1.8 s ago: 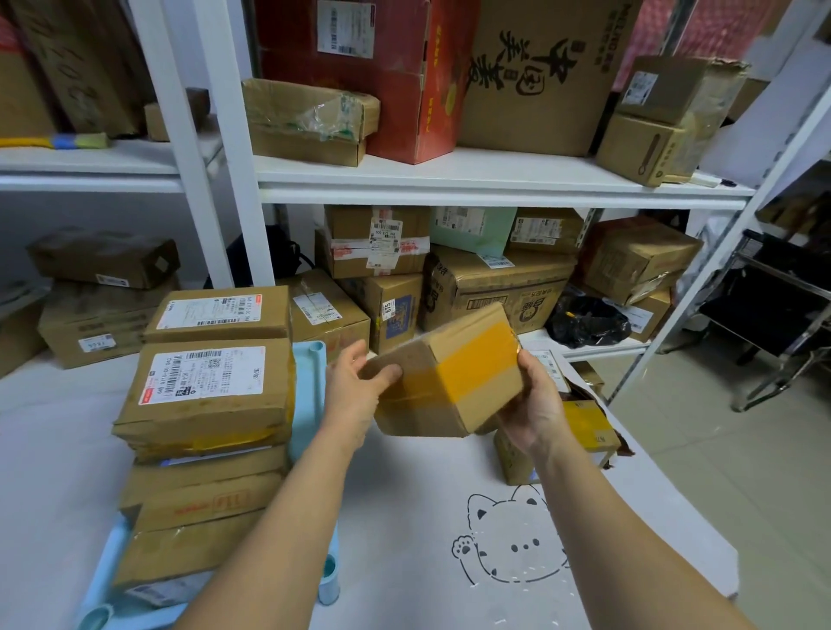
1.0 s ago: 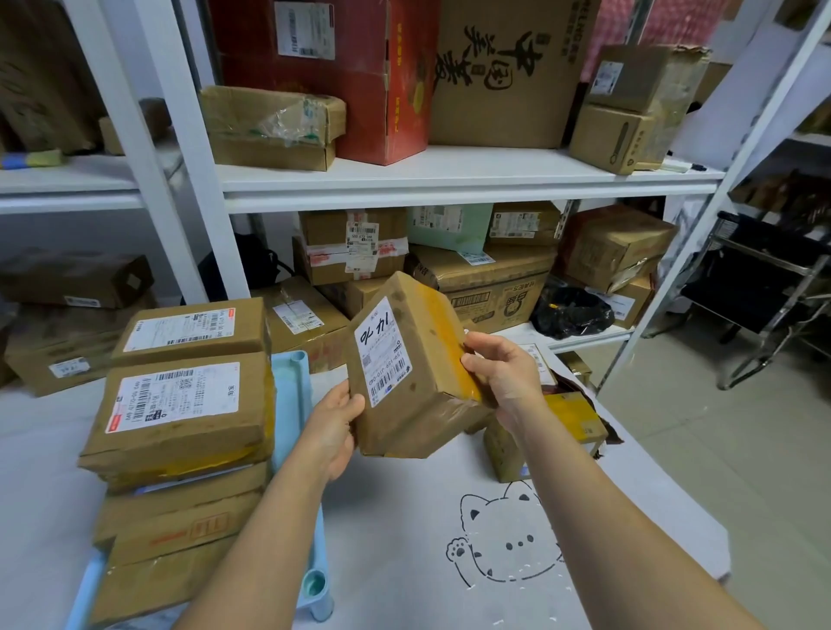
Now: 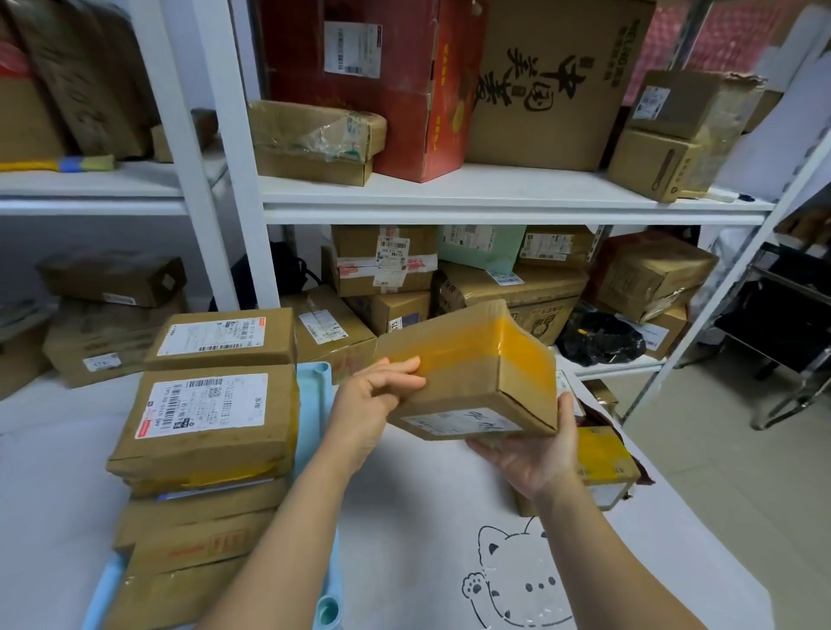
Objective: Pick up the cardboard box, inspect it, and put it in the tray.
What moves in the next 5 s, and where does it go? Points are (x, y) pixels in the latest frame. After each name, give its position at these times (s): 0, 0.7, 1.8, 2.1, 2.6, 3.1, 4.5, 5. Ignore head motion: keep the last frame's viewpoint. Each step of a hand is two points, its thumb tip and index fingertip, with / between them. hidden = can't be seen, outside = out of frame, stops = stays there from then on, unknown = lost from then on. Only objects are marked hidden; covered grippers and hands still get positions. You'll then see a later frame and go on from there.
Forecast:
cardboard box with orange tape and handwritten number: (461, 373) (358, 292) (233, 303) (231, 300) (202, 301) stops
yellow-taped printed box with blue-edged label: (595, 468) (595, 468) (595, 468) (595, 468) (595, 468) (595, 468) (508, 410) (465, 402)
left hand: (393, 401)/(425, 378) (303, 296)/(270, 266) (133, 278)/(122, 285) (137, 277)/(83, 282) (303, 291)/(301, 281) (479, 425)/(468, 416) (466, 377)/(470, 386) (406, 362)/(413, 395)
right hand: (559, 389)/(506, 391) (426, 308)/(396, 313) (270, 279)/(291, 302) (284, 277)/(283, 299) (370, 315)/(379, 335) (551, 418)/(536, 423) (559, 382)/(556, 386) (519, 352)/(510, 362)

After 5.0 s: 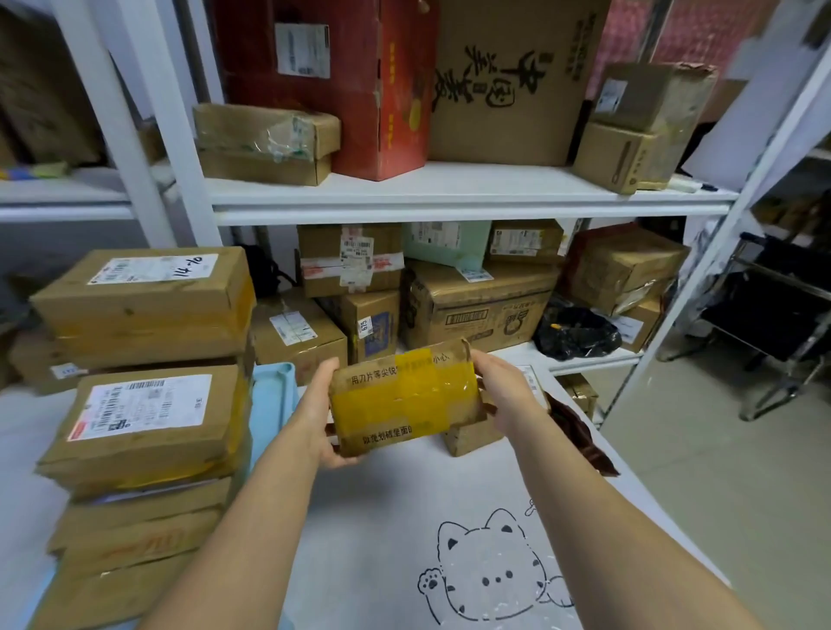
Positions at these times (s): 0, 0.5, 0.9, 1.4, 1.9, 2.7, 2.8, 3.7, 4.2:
yellow-taped printed box with blue-edged label: (406, 396) (397, 373) (416, 363) (405, 363) (369, 363) (408, 371) (409, 366) (373, 369) (375, 355)
left hand: (346, 357)/(359, 390) (317, 344)/(355, 384) (323, 343)/(348, 343) (363, 349)/(344, 317) (312, 349)/(313, 371) (298, 325)/(344, 340) (308, 319)/(327, 332) (317, 376)/(362, 392) (318, 356)/(358, 373)
right hand: (462, 346)/(459, 355) (442, 350)/(441, 344) (480, 354)/(451, 394) (478, 350)/(417, 387) (434, 369)/(439, 399) (465, 361)/(437, 404) (465, 366)/(433, 408) (444, 348)/(434, 362) (446, 331)/(441, 340)

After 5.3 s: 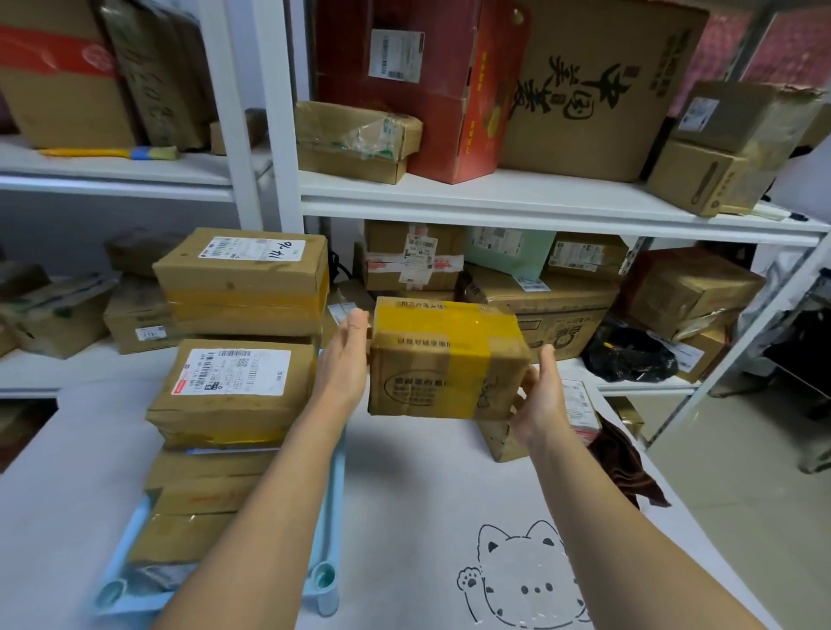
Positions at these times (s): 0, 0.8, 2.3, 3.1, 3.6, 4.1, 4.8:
yellow-taped printed box with blue-edged label: (447, 360) (295, 329) (210, 341) stops
stained cardboard box with clear tape: (503, 440) (503, 440) (503, 440) (519, 384) (501, 389) (481, 395) (479, 403)
left hand: (356, 308)/(375, 314) (163, 320)/(183, 325) (436, 350)/(435, 333) (457, 417)/(440, 411) (414, 410)/(406, 409) (426, 374)/(382, 358) (392, 338)/(397, 350)
right hand: (546, 346)/(502, 354) (336, 313)/(351, 301) (475, 378)/(483, 365) (498, 428)/(544, 392) (536, 402)/(523, 409) (540, 404)/(509, 432) (522, 439)/(513, 456)

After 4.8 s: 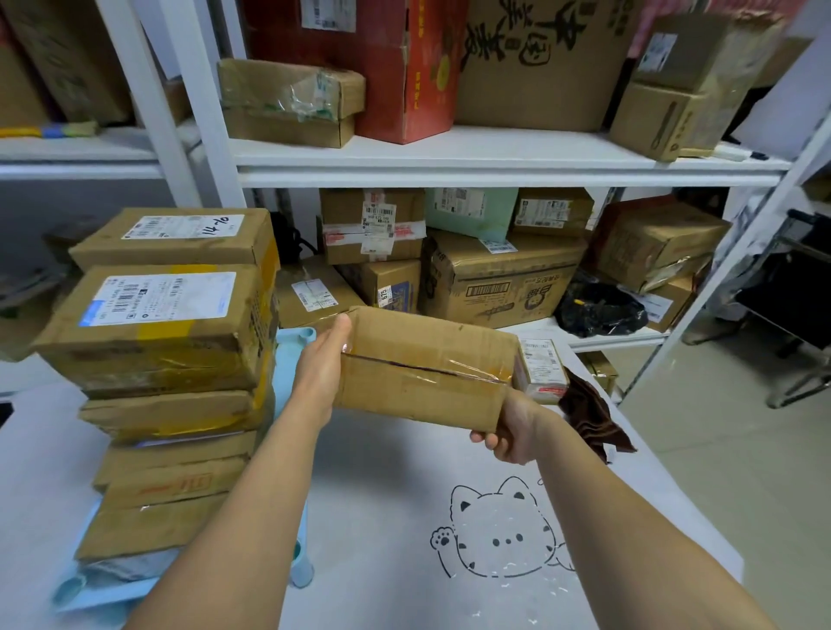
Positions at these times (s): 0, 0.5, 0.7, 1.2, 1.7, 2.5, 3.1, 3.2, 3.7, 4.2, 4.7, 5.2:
stained cardboard box with clear tape: (423, 369) (443, 368) (452, 377) (438, 363) (419, 357) (398, 356) (423, 341) (443, 355) (444, 362) (404, 319) (294, 210) (213, 182)
left hand: (339, 310)/(350, 323) (344, 314)/(377, 314) (401, 342)/(403, 309) (395, 308)/(389, 285) (366, 294)/(353, 301) (350, 379)/(391, 394) (394, 362)/(386, 365) (420, 391)/(390, 359) (393, 425)/(375, 370) (294, 339)/(284, 329) (92, 181)/(116, 203) (30, 146)/(42, 171)
right hand: (482, 401)/(473, 419) (491, 414)/(485, 423) (507, 380)/(479, 397) (478, 394)/(461, 414) (477, 390)/(470, 420) (505, 328)/(487, 337) (531, 313)/(504, 347) (544, 328)/(503, 354) (518, 346)/(495, 357) (481, 340)/(447, 343) (350, 195)/(334, 234) (241, 120)/(243, 165)

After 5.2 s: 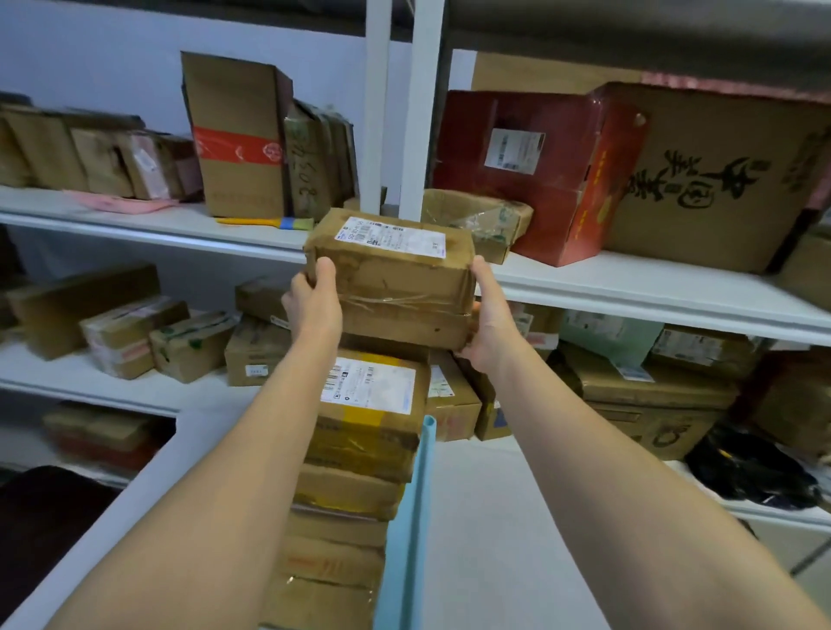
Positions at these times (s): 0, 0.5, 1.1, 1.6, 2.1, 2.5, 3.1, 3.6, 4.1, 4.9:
stained cardboard box with clear tape: (392, 277) (380, 286) (345, 271) stops
small cardboard box with red-and-white tape: (678, 521) (678, 521) (678, 521) (678, 521) (669, 522) (663, 521) (574, 501) (533, 475) (529, 480) (561, 461)
left hand: (319, 257)/(308, 268) (304, 258)/(288, 267) (405, 273)/(408, 270) (577, 433)/(570, 425) (605, 498)/(605, 497) (595, 512)/(602, 514) (539, 498)/(538, 499) (481, 448)/(493, 462) (546, 494)/(501, 445) (477, 455)/(473, 436)
right hand: (467, 256)/(454, 286) (426, 251)/(420, 284) (465, 298)/(463, 319) (613, 465)/(608, 469) (659, 519)/(709, 535) (654, 516)/(699, 533) (639, 505)/(618, 516) (594, 492)/(556, 514) (606, 502)/(567, 521) (607, 485)/(570, 488)

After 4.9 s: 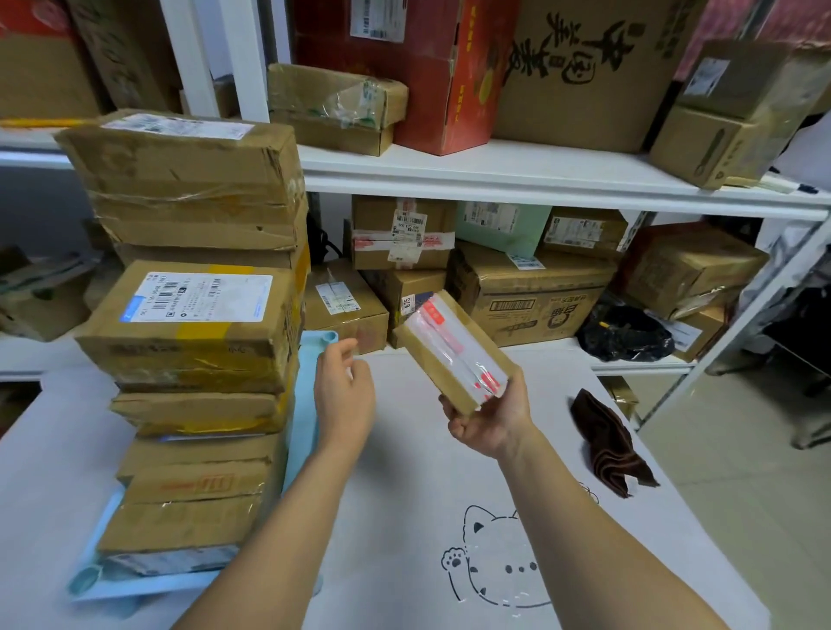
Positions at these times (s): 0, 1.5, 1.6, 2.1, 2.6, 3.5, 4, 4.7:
small cardboard box with red-and-white tape: (454, 352) (432, 385) (432, 389) (399, 384) (403, 323) (186, 254) (157, 248) (131, 249)
left hand: (354, 357)/(352, 340) (376, 370)/(391, 370) (367, 359)/(393, 370) (359, 367)/(391, 366) (350, 293)/(361, 312) (126, 250)/(113, 240) (119, 257)/(90, 224) (189, 233)/(220, 247)
right hand: (484, 363)/(453, 373) (472, 366)/(474, 340) (462, 371)/(464, 343) (448, 364)/(438, 354) (439, 333)/(449, 306) (296, 244)/(274, 278) (243, 233)/(248, 271) (319, 260)/(298, 282)

